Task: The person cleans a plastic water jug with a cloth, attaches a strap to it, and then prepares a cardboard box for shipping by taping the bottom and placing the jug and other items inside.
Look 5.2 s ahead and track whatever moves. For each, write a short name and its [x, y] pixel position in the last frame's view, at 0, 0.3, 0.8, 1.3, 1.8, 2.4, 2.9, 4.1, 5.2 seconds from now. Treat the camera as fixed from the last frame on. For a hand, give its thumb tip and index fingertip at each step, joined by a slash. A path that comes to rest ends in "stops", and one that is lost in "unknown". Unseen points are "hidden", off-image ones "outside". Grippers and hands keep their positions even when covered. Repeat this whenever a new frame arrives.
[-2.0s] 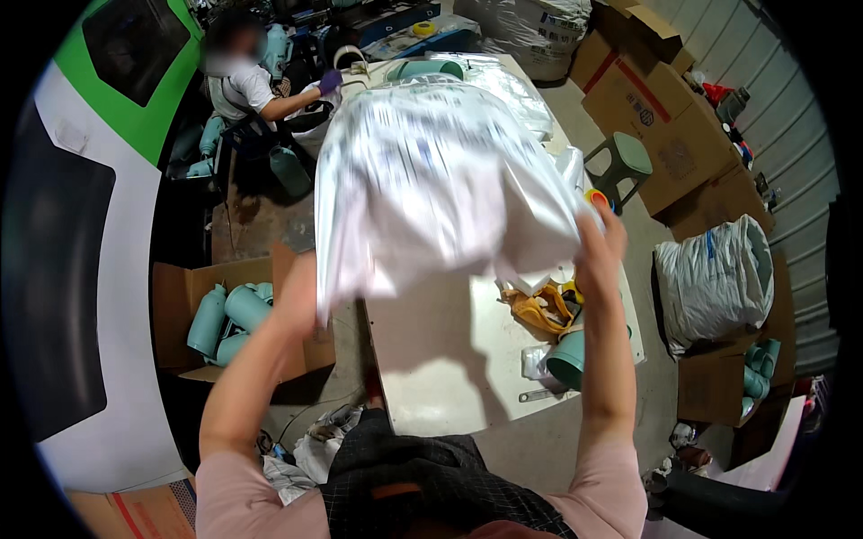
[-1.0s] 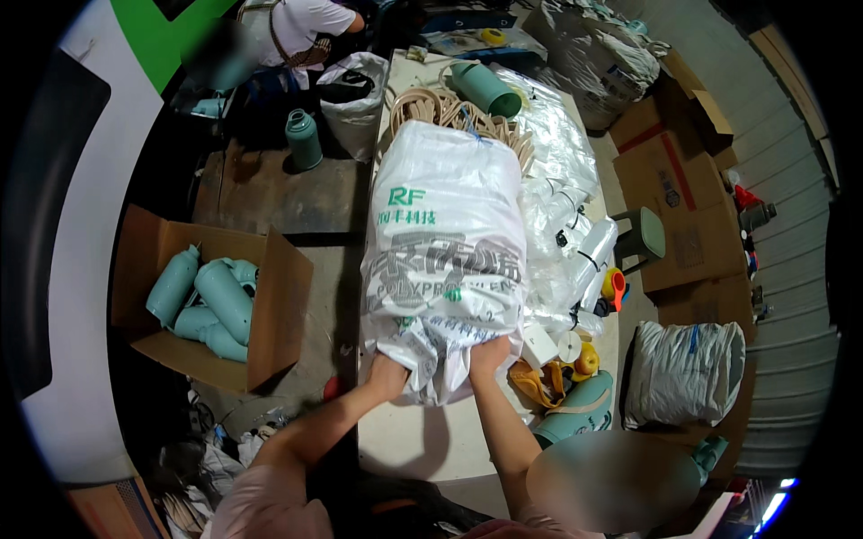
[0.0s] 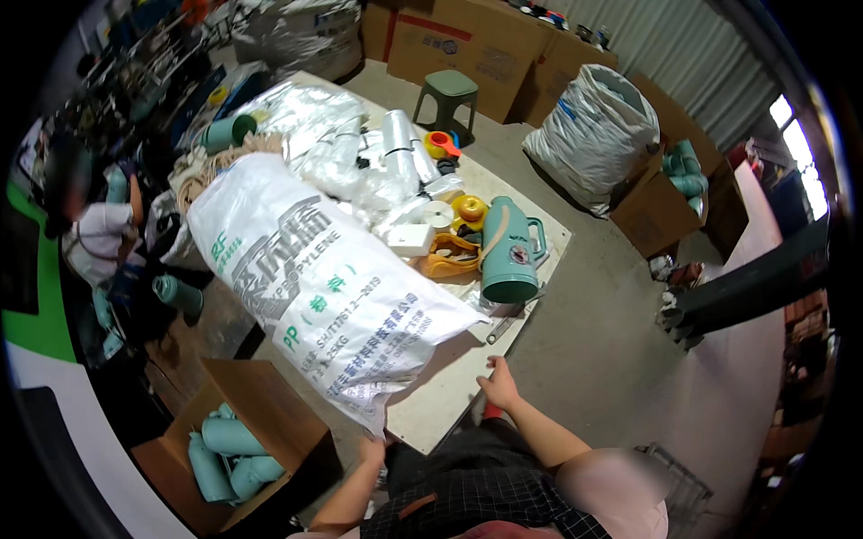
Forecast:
open white sack of teal cups: [593, 137] [593, 137] [593, 137] [593, 137] [593, 137] [606, 131] [621, 134] [588, 127] [588, 127]
left hand: [396, 437]/[393, 440] [490, 447]/[490, 452] [537, 390]/[532, 392] [581, 290]/[575, 295] [599, 200]/[594, 204] [564, 140]/[562, 145] [552, 154]/[550, 159] [517, 89]/[516, 92] [437, 34]/[436, 37]
right hand: [492, 383]/[504, 366] [545, 389]/[544, 379] [643, 466]/[645, 466] [645, 296]/[643, 294] [648, 232]/[648, 231] [625, 132]/[623, 131] [654, 141]/[654, 142] [554, 56]/[552, 51] outside

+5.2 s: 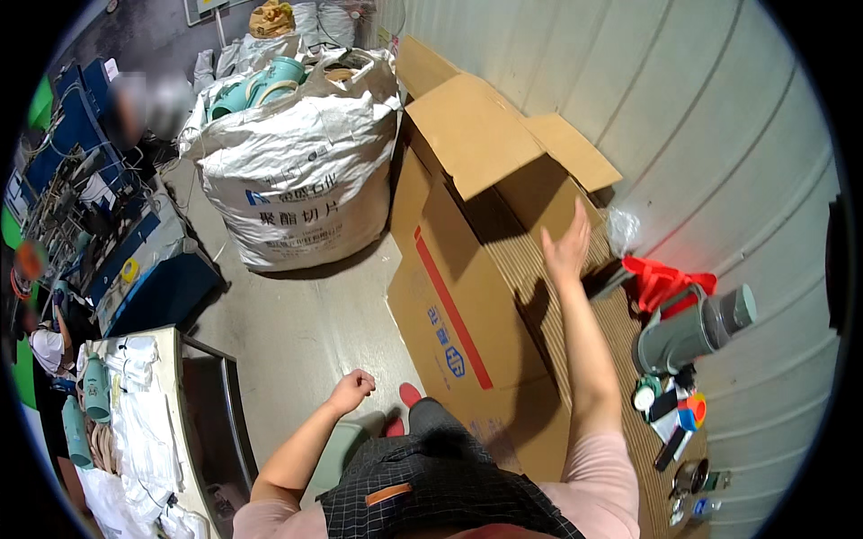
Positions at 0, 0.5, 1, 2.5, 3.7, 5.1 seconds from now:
printed brown cardboard box: [506, 148] [521, 92] outside [190, 285] [210, 322] [185, 329]
left hand: [370, 384]/[370, 385] [337, 354]/[342, 361] [259, 158]/[277, 152] [144, 398]/[145, 395] [208, 382]/[208, 384] [184, 329]/[171, 332]
right hand: [547, 232]/[580, 201] [587, 26]/[586, 26] outside [160, 189]/[152, 188] [261, 325]/[255, 331] [182, 256]/[179, 238]

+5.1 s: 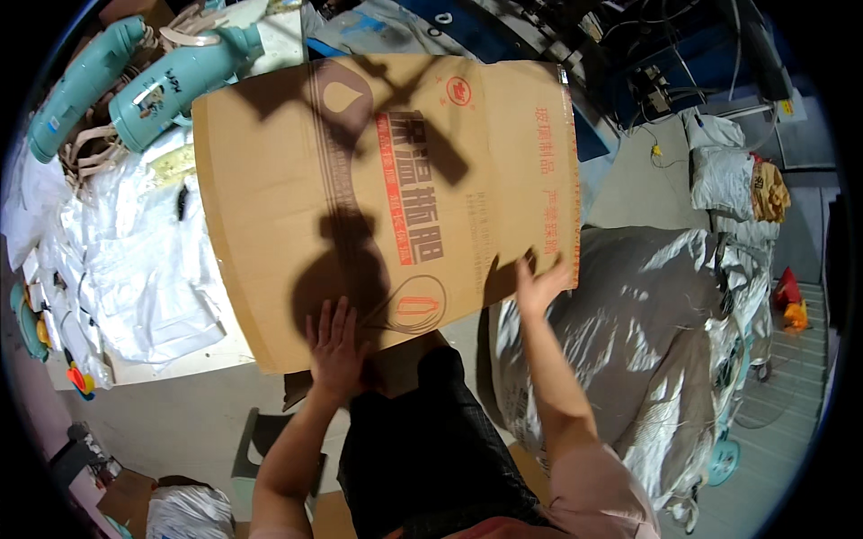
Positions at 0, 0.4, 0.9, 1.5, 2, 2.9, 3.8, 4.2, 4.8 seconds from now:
printed brown cardboard box: [391, 202] [420, 201] [381, 192] [358, 189] [386, 177] [344, 154] [392, 133] [376, 134] [390, 137]
yellow tape roll: hidden hidden [517, 88] [521, 93] [461, 77] [437, 82] stops
bundle of white plastic bags with black band: hidden hidden hidden hidden hidden [256, 206] [297, 170] [285, 175] [265, 171]
left hand: [369, 350]/[357, 315] [414, 339]/[380, 297] [483, 214]/[482, 197] [501, 175]/[484, 156] [511, 220]/[484, 188] [326, 292]/[321, 279] [332, 246]/[329, 223] [303, 230]/[298, 221] [268, 218]/[268, 203]
right hand: [524, 260]/[561, 255] [584, 231]/[586, 206] [523, 202]/[511, 201] [511, 112]/[516, 108] [469, 115]/[472, 96] [352, 196]/[344, 136] [374, 200]/[376, 160] [334, 212]/[334, 165] [313, 225]/[314, 173]

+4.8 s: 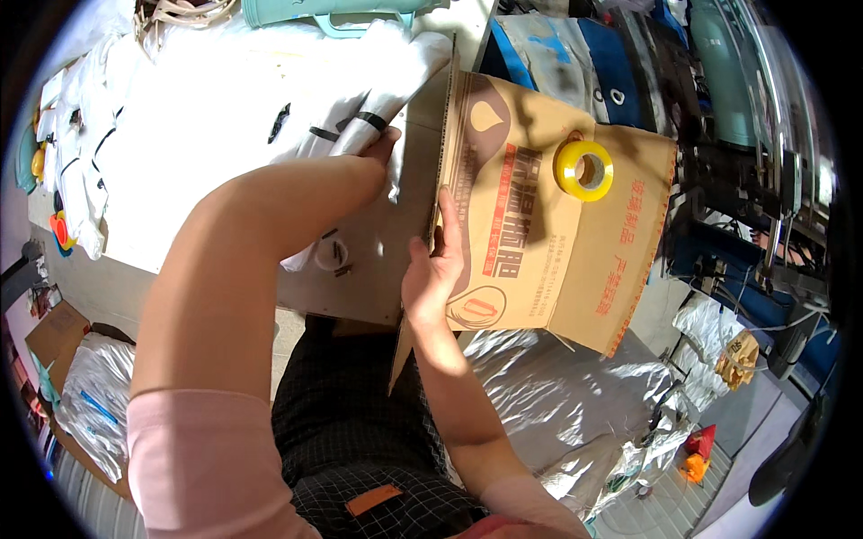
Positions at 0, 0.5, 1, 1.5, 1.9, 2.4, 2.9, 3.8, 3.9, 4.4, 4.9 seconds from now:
printed brown cardboard box: [533, 216] [504, 210] [493, 202] [492, 196] [506, 198] [511, 219] [501, 214] [472, 243] [477, 237] [495, 240] [500, 236]
bundle of white plastic bags with black band: [369, 124] [327, 108] [327, 113] [294, 102] [288, 121] [363, 140] [409, 114] [405, 121] stops
left hand: [355, 181]/[357, 161] [338, 169]/[341, 145] [332, 161]/[338, 144] [319, 158]/[321, 140] [364, 139]/[387, 104] [349, 195]/[313, 141] [386, 154]/[376, 114] [354, 273]/[348, 236] [353, 273]/[349, 237] [344, 274]/[343, 239] [361, 261]/[366, 231]
right hand: [417, 240]/[445, 195] [354, 208]/[394, 171] [378, 156]/[386, 127] [377, 106]/[388, 72] [384, 112]/[386, 80] [485, 315]/[467, 309] [461, 279]/[456, 276] [402, 304]/[402, 296] [403, 309]/[407, 298] [612, 314]/[605, 307] [613, 312]/[655, 322]

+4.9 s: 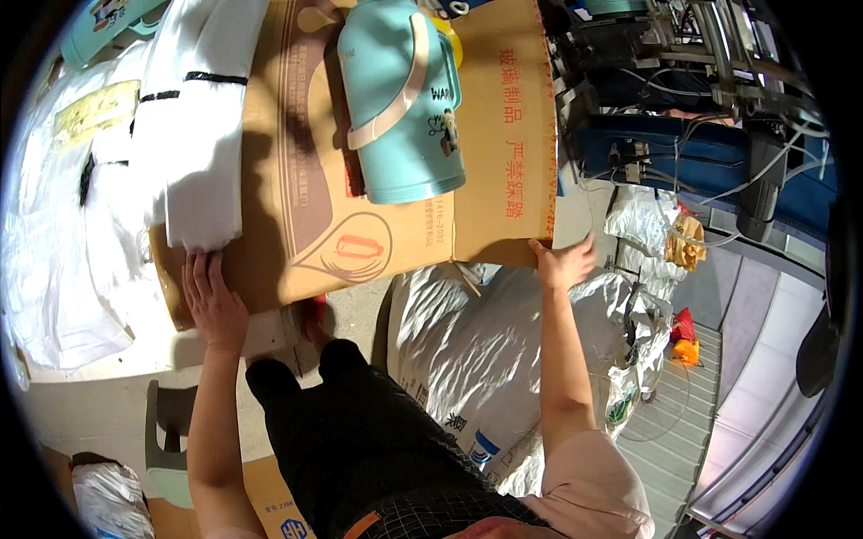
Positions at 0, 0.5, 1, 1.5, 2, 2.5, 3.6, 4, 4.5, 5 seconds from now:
printed brown cardboard box: [364, 202] [369, 186] [321, 168] [332, 170] [366, 162] [351, 153] [323, 177] [325, 192] [355, 205] [327, 224]
left hand: [224, 288]/[214, 253] [218, 298]/[214, 260] [180, 266]/[141, 252] [161, 261]/[155, 279] [146, 281]/[142, 302] [149, 284]/[144, 301] [153, 273]/[153, 296] [152, 292]/[140, 284] [146, 289]/[132, 286] [152, 287]/[139, 282]
right hand: [538, 243]/[591, 237] [478, 106]/[492, 72] [456, 106]/[466, 81] [435, 114]/[453, 95] [454, 80]/[475, 49] [473, 53]/[481, 53] [488, 119]/[501, 121] [496, 118]/[498, 123] [505, 164]/[511, 167] [474, 116]/[487, 90]

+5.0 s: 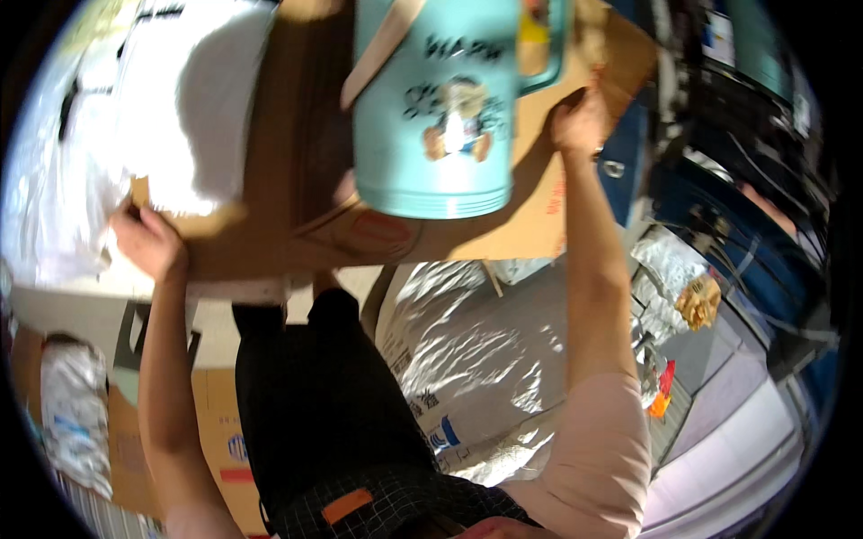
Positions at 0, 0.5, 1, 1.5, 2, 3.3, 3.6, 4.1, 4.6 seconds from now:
printed brown cardboard box: [364, 175] [341, 189] [365, 173] [332, 194] [360, 169] [326, 203] [325, 226] [328, 246] [342, 245]
left hand: [143, 207]/[130, 198] [152, 198]/[137, 190] [168, 186]/[150, 182] [163, 182]/[147, 178] [306, 318]/[277, 301] [324, 258]/[314, 236] [324, 263]/[317, 243] [310, 281]/[311, 269] [311, 299]/[312, 286]
right hand: [568, 102]/[592, 81] [439, 198]/[467, 156] [269, 318]/[280, 292] [293, 282]/[299, 268] [311, 271]/[315, 256] [314, 217]/[314, 199] [298, 231]/[318, 198] [334, 228]/[345, 201] [366, 232]/[371, 214]

